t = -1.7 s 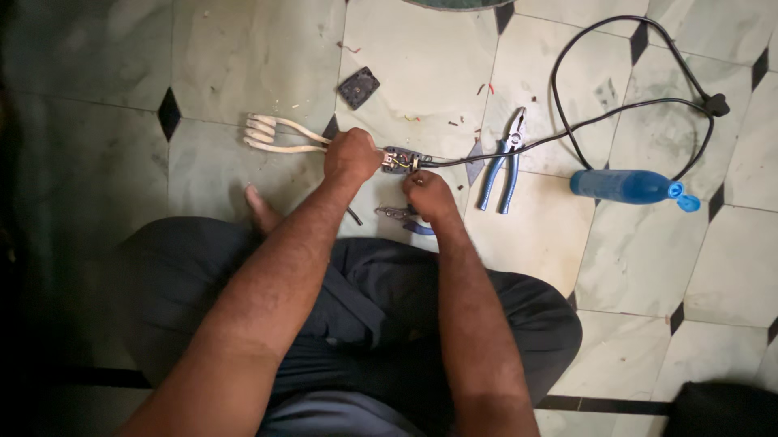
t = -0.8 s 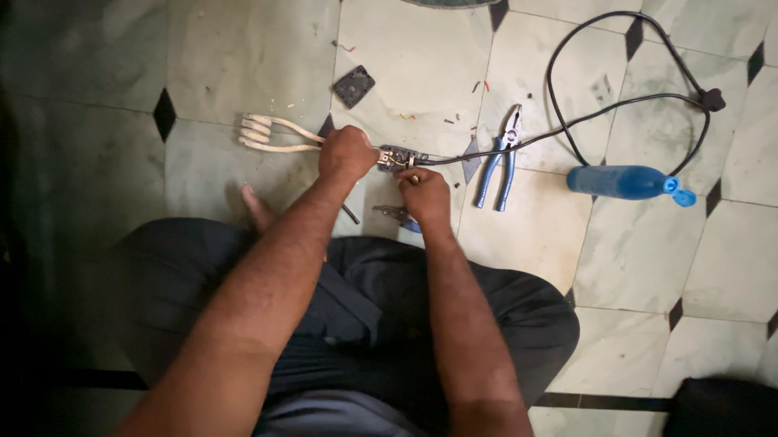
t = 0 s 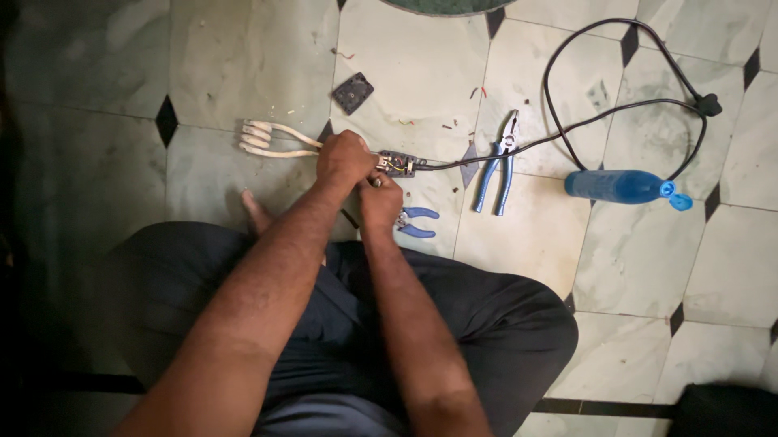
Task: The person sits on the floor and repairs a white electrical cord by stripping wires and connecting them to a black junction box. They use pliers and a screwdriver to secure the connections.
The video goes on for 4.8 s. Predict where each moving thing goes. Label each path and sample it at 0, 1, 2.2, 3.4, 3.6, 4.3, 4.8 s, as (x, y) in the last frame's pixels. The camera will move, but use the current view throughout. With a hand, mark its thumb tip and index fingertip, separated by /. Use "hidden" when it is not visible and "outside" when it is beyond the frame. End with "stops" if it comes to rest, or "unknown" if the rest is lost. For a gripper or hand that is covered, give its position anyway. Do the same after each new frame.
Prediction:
green-handled screwdriver: (377, 181) (369, 181) (417, 181) (413, 168) (419, 167) (394, 158) (395, 155)
right hand: (360, 175)/(365, 173) (356, 171)/(360, 170) (402, 173)/(407, 174) (399, 161)/(399, 159) (407, 159)/(410, 158) (401, 153)/(389, 151) (403, 152)/(398, 150)

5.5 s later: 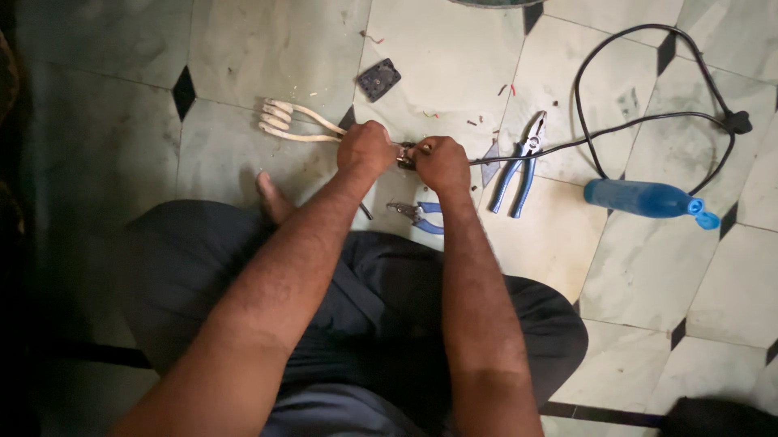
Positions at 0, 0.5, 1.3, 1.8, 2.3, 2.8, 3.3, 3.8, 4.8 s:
green-handled screwdriver: (423, 149) (423, 149) (422, 148) (425, 148) (450, 152) (433, 164) (425, 170) (422, 172) (418, 169)
left hand: (400, 151)/(388, 147) (401, 150)/(390, 147) (406, 152)/(388, 149) (403, 151)/(388, 148) (395, 151)/(387, 148) (391, 149)/(386, 145) (386, 139)/(387, 143) (387, 146)/(386, 145) (390, 149)/(386, 147)
right hand: (412, 151)/(416, 151) (411, 153)/(415, 150) (408, 150)/(416, 156) (406, 154)/(417, 153) (448, 150)/(451, 138) (424, 161)/(425, 152) (419, 163)/(419, 156) stops

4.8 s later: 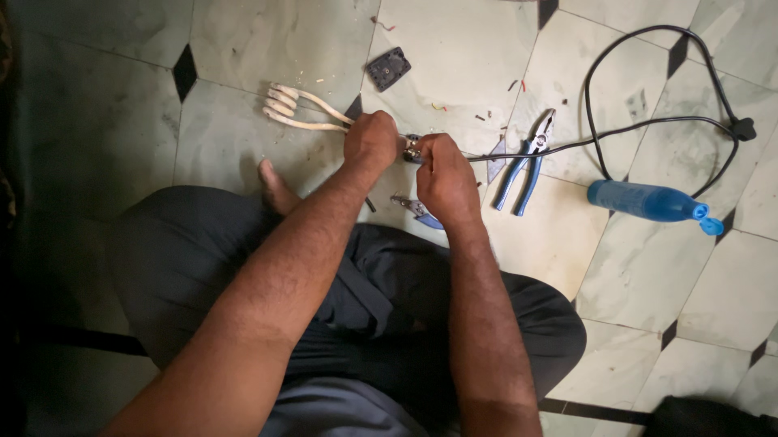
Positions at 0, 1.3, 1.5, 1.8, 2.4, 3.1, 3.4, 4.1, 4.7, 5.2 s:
green-handled screwdriver: (425, 163) (419, 148) (415, 154) (420, 150) (420, 155) (416, 151) (421, 145) (448, 144) (419, 149) (420, 148)
left hand: (395, 141)/(391, 138) (397, 138)/(391, 137) (398, 134)/(391, 135) (401, 141)/(392, 139) (400, 137)/(393, 137) (398, 132)/(392, 134) (394, 134)/(393, 135) (397, 133)/(393, 132) (412, 142)/(396, 137) (412, 143)/(397, 139)
right hand: (427, 162)/(424, 150) (423, 151)/(417, 117) (417, 149)/(424, 116) (420, 147)/(426, 116) (423, 145)/(436, 108) (416, 148)/(426, 118) (416, 148)/(424, 116) (451, 131)/(460, 113) (411, 151)/(420, 142) (409, 149)/(417, 141)

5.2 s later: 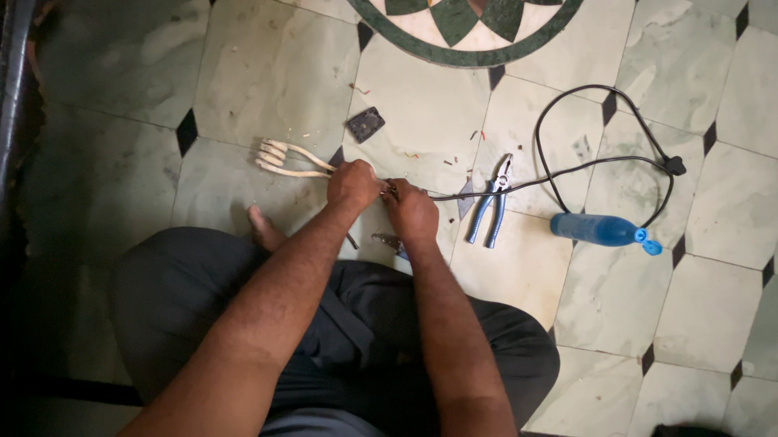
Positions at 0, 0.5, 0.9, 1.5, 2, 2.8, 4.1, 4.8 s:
green-handled screwdriver: (393, 192) (390, 190) (392, 190) (430, 178) (395, 189) (434, 177) (393, 188) (383, 188)
right hand: (383, 193)/(390, 186) (386, 194)/(394, 189) (384, 194)/(392, 186) (427, 180)/(429, 164) (384, 193)/(389, 181) (431, 179)/(433, 165) (398, 189)/(391, 176) (389, 185)/(397, 183)

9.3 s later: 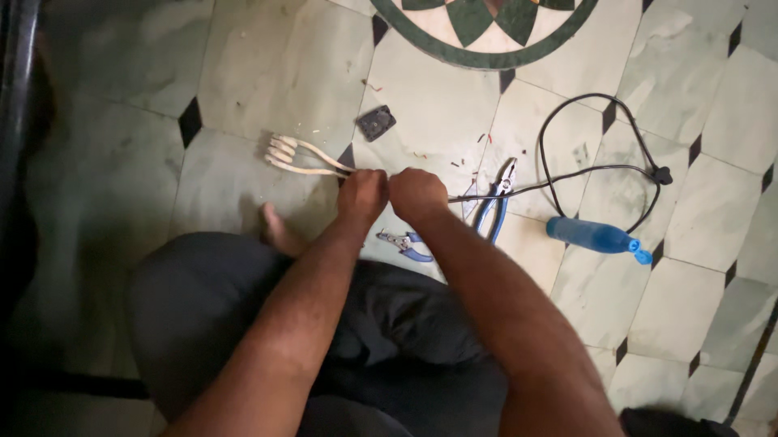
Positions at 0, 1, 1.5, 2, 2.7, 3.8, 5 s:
green-handled screwdriver: hidden hidden hidden (395, 179) (460, 239) stops
left hand: (381, 180)/(382, 187) (386, 185)/(384, 185) (383, 187)/(383, 191) (388, 191)/(382, 188) (389, 201)/(392, 170) (391, 201)/(393, 172) (394, 196)/(401, 184)
right hand: (401, 194)/(403, 194) (401, 200)/(405, 203) (402, 200)/(403, 202) (400, 190)/(407, 187) (413, 199)/(414, 197) (408, 194)/(413, 194) (403, 208)/(408, 178)

